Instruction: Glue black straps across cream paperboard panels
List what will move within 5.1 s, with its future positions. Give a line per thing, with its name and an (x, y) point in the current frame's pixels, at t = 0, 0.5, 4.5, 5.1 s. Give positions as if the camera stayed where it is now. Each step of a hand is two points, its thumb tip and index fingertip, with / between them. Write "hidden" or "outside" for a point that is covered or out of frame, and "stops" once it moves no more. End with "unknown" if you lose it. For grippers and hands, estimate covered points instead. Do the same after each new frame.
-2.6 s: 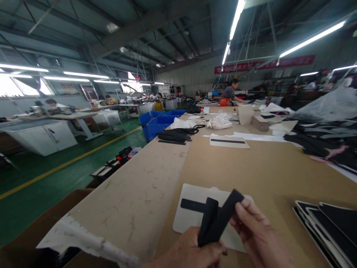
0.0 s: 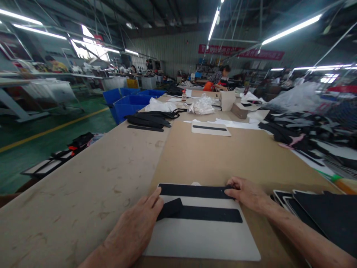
bundle of black straps: (166, 210) (167, 209) (176, 244) (205, 245)
black strap: (195, 191) (196, 191) outside outside
left hand: (146, 211)/(162, 203) (145, 211)/(162, 203) (199, 248)/(200, 261) (227, 261)/outside
right hand: (228, 192)/(229, 192) (228, 192)/(228, 191) (220, 247)/(204, 220) (218, 252)/(213, 253)

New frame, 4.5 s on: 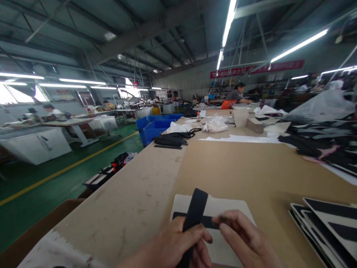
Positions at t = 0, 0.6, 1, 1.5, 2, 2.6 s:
bundle of black straps: (192, 222) (213, 228) (146, 236) (151, 227) (150, 228) (157, 225)
black strap: hidden (223, 222) (268, 209) (194, 201) (192, 201) (205, 201)
left hand: (206, 223)/(209, 240) (228, 237)/(230, 257) (170, 238)/(176, 240) (174, 218)/(181, 213) (175, 218)/(180, 212) (169, 221)/(181, 211)
right hand: (219, 221)/(212, 209) (219, 227)/(219, 234) (245, 174)/(244, 177) (186, 198)/(184, 202) (185, 199)/(184, 205) (216, 205)/(210, 202)

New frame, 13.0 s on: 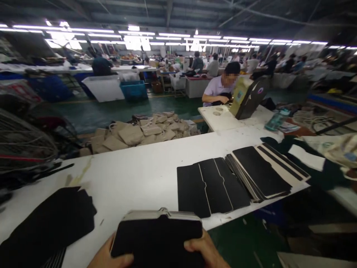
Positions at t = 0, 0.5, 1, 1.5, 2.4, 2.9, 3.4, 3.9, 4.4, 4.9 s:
stack of black and cream panels: (158, 240) (152, 211) (155, 201) stops
stack of black and cream panels: (211, 188) (211, 188) (208, 189) (206, 187) (216, 184) (217, 184) (220, 181) (222, 183) (220, 182) (215, 181)
right hand: (186, 236)/(184, 227) (169, 217)/(174, 213) (199, 190)/(207, 186) (194, 186)/(197, 189) (215, 183)/(220, 182) (220, 179)/(221, 180) (237, 180)/(240, 174) (248, 190)/(249, 195) (246, 186)/(243, 189) (238, 186)/(238, 186)

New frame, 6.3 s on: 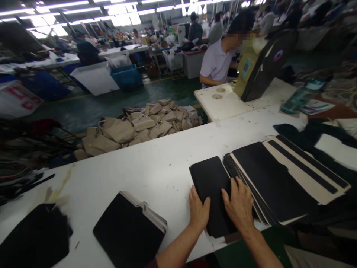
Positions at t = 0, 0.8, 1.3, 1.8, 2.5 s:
stack of black and cream panels: (130, 231) (123, 242) (116, 234) (182, 222) (230, 198)
right hand: (227, 189)/(233, 179) (139, 218)/(152, 213) (128, 251)/(144, 218) unknown

